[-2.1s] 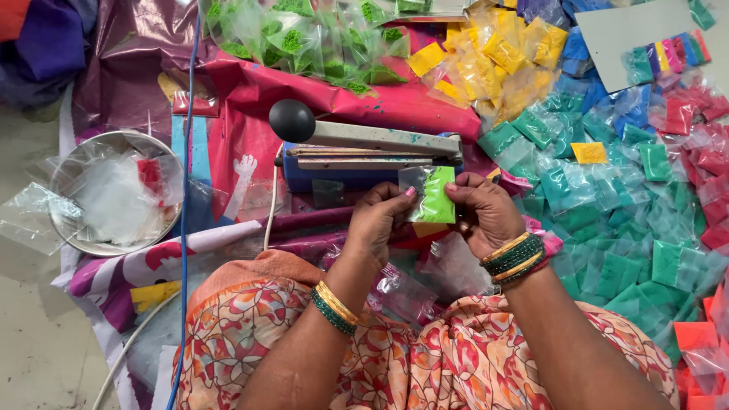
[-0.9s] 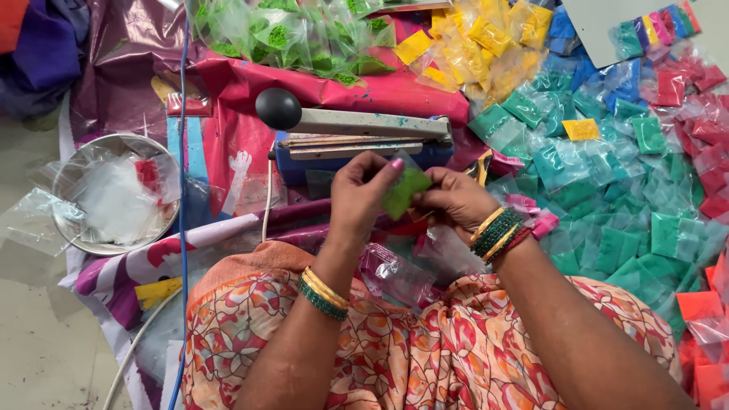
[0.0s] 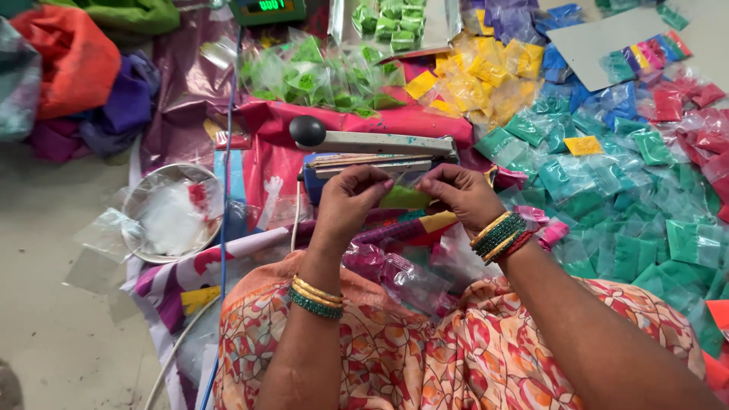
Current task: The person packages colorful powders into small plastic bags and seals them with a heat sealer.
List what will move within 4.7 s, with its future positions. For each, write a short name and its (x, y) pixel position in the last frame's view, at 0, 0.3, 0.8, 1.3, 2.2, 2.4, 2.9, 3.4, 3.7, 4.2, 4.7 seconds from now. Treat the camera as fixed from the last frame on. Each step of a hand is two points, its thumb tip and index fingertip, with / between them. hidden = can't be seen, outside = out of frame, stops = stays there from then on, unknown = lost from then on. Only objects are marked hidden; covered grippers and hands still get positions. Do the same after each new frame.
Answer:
blue heat sealer with black knob: (379, 162) (379, 162) (379, 162) (379, 162) (379, 162) (379, 162) (390, 152) (390, 154) (391, 153) (395, 153) (396, 146)
small bag of green powder: (404, 191) (410, 214) (417, 243) (414, 244) (378, 187) (380, 183) (397, 170) (399, 169) (401, 167) (406, 170) (406, 170)
left hand: (388, 184)/(387, 182) (395, 202)/(391, 200) (394, 234)/(392, 232) (389, 223)/(389, 221) (333, 172)/(309, 156) (342, 104)/(311, 77) (365, 99)/(327, 70) (357, 104)/(325, 89) (354, 109)/(324, 94) (362, 111)/(330, 97) (360, 98)/(328, 74)
right hand: (429, 181)/(425, 183) (426, 212)/(425, 212) (440, 223)/(442, 219) (442, 213)/(442, 215) (391, 196)/(386, 194) (392, 188)/(390, 188) (403, 175)/(398, 174) (405, 175)/(401, 172) (407, 172)/(403, 170) (427, 203)/(421, 198) (413, 190)/(410, 188)

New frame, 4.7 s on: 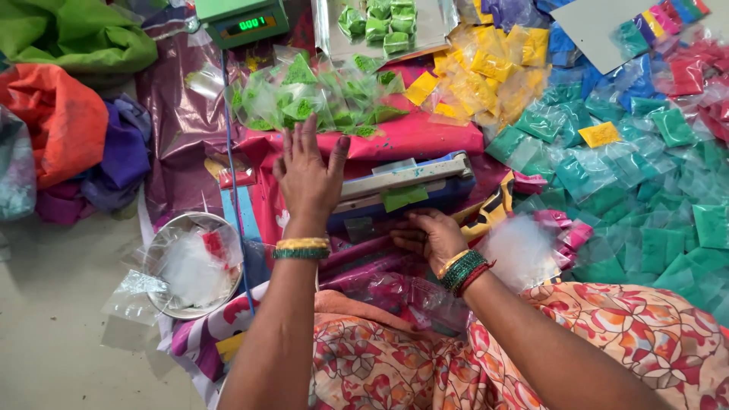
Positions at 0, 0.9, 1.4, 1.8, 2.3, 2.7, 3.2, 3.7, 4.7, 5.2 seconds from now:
small bag of green powder: (404, 196) (405, 198) (401, 198) (402, 205) (419, 206) (425, 211) (429, 216) (410, 206) (429, 218) (424, 216)
left hand: (347, 142)/(309, 116) (389, 211)/(395, 224) (389, 207)/(395, 208) (389, 205)/(387, 198) (408, 215)/(409, 208) (414, 217)/(413, 215) (416, 218)/(416, 214) (393, 209)/(389, 201) (408, 217)/(405, 219) (403, 211)/(398, 214)
right hand: (414, 215)/(410, 213) (430, 202)/(426, 204) (429, 199)/(426, 197) (428, 207)/(427, 207) (433, 213)/(430, 208) (433, 217)/(434, 211) (437, 220)/(440, 215) (428, 222)/(425, 212) (446, 210)/(439, 207) (443, 213)/(444, 215)

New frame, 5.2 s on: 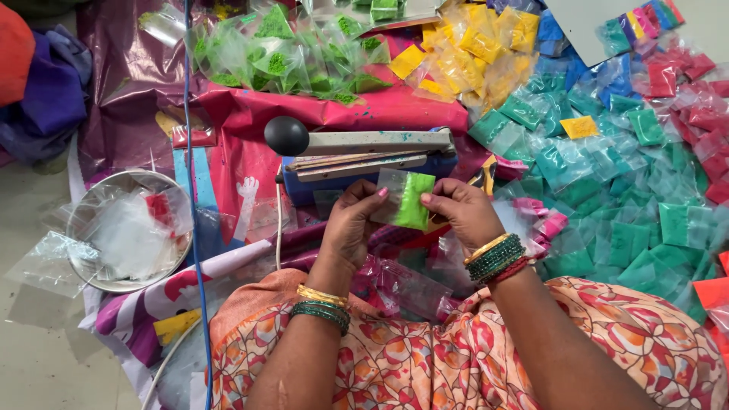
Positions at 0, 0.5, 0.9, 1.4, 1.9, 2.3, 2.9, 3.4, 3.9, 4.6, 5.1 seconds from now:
small bag of green powder: (406, 199) (430, 281) (458, 357) (458, 405) (436, 393) (516, 348) outside hidden hidden hidden hidden
small bag of green powder: (344, 95) (344, 95) (344, 95) (344, 95) (344, 95) (344, 95) (344, 95) (344, 95) (369, 52) (425, 227) (418, 218)
left hand: (384, 192)/(379, 195) (387, 214)/(381, 218) (397, 245)/(393, 240) (385, 259)/(385, 257) (366, 254)/(365, 242) (340, 257)/(336, 235) (430, 240)/(443, 227) (435, 224)/(451, 212) (430, 225)/(442, 207) (423, 228)/(433, 215) (396, 199)/(413, 207)
right hand: (426, 197)/(426, 200) (405, 212)/(407, 210) (415, 221)/(417, 217) (401, 256)/(402, 251) (394, 258)/(400, 256) (482, 255)/(470, 207) outside (391, 75)/(387, 66) (408, 53)/(393, 42) (458, 232)/(442, 220) (434, 212)/(438, 186)

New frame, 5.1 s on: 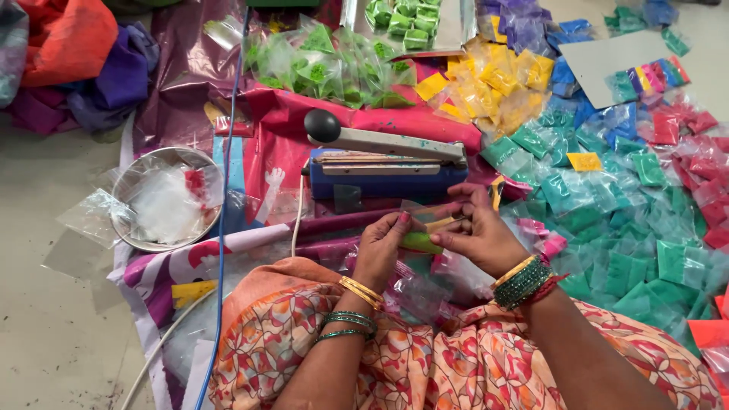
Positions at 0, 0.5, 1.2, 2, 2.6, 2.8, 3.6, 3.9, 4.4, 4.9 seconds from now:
blue heat sealer with black knob: (387, 165) (387, 165) (387, 165) (375, 161) (385, 166) (386, 168) (391, 172) (392, 167) (386, 154) (386, 131)
small bag of green powder: (424, 232) (410, 215) (393, 200) (401, 178) (405, 178) (405, 179) (407, 176) (407, 176) (407, 176) (401, 180)
left hand: (405, 216)/(420, 226) (392, 207)/(408, 213) (344, 190)/(328, 174) (348, 104)/(318, 72) (345, 123)/(311, 92) (344, 128)/(310, 98) (349, 124)/(310, 115) (352, 125)/(309, 114) (349, 114)/(310, 88) (345, 110)/(310, 77)
right hand: (439, 231)/(444, 209) (432, 223)/(433, 212) (407, 206)/(400, 202) (416, 190)/(412, 188) (419, 191)/(415, 191) (418, 194)/(415, 193) (452, 194)/(424, 208) (453, 194)/(424, 206) (438, 189)/(420, 199) (426, 190)/(418, 195)

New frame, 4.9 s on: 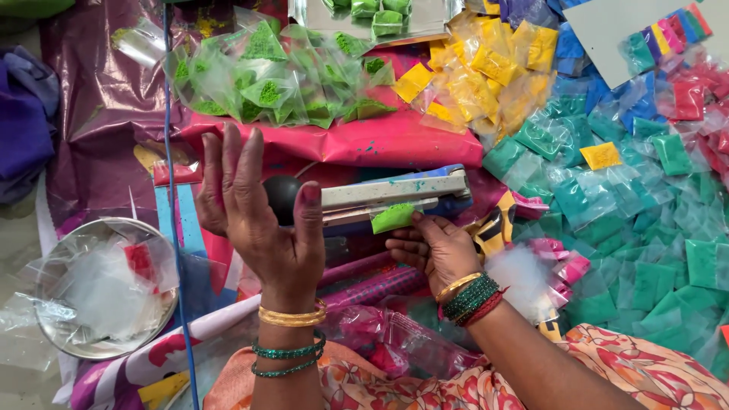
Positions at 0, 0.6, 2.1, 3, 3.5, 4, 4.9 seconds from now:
blue heat sealer with black knob: (376, 200) (361, 196) stops
small bag of green powder: (393, 216) (397, 214) (422, 253) (434, 230) (431, 231) (437, 233) outside
left hand: (315, 182)/(253, 133) (333, 207)/(298, 176) (417, 246)/(416, 245) (412, 220)/(409, 231) (410, 223)/(415, 227) (398, 237)/(396, 255) (156, 300)/(262, 284)
right hand: (421, 215)/(411, 218) (424, 213)/(419, 208) (436, 238)/(433, 232) (457, 223)/(440, 213) (458, 215)/(453, 212) (459, 213)/(453, 217) (608, 69)/(601, 76)

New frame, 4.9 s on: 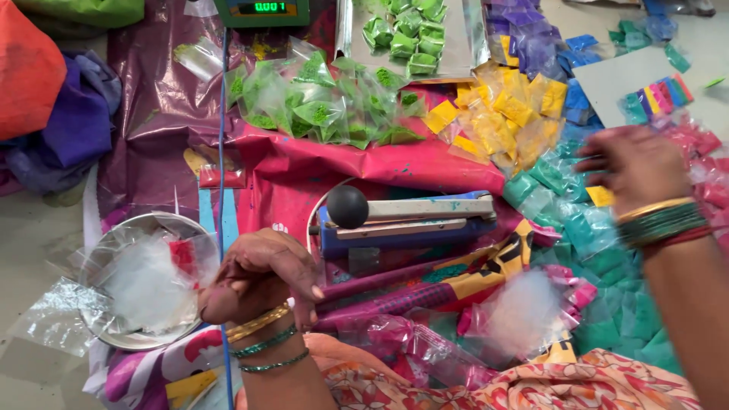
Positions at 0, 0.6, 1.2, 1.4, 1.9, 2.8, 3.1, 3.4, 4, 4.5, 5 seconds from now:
small bag of green powder: (399, 133) (399, 133) (390, 127) (406, 121) (456, 261) (461, 244) (472, 240) (467, 244) (475, 262) (468, 246) (470, 245)
left hand: (224, 296)/(309, 292) (190, 271)/(288, 264) (206, 255)/(297, 249) (229, 268)/(323, 251) (446, 276)/(451, 245) (419, 237)/(416, 236) (415, 233)/(412, 227) (423, 244)/(419, 239) (439, 254)/(441, 249) (440, 249)/(438, 244) (447, 239)/(438, 237)
right hand: (604, 134)/(598, 139) (426, 135)/(421, 115) (415, 127)/(421, 107) (447, 126)/(451, 111) (469, 268)/(473, 256) (464, 251)/(468, 239) (447, 264)/(451, 224) (465, 248)/(469, 239) (474, 246)/(479, 240) (474, 238)/(482, 233) (464, 238)/(464, 237)

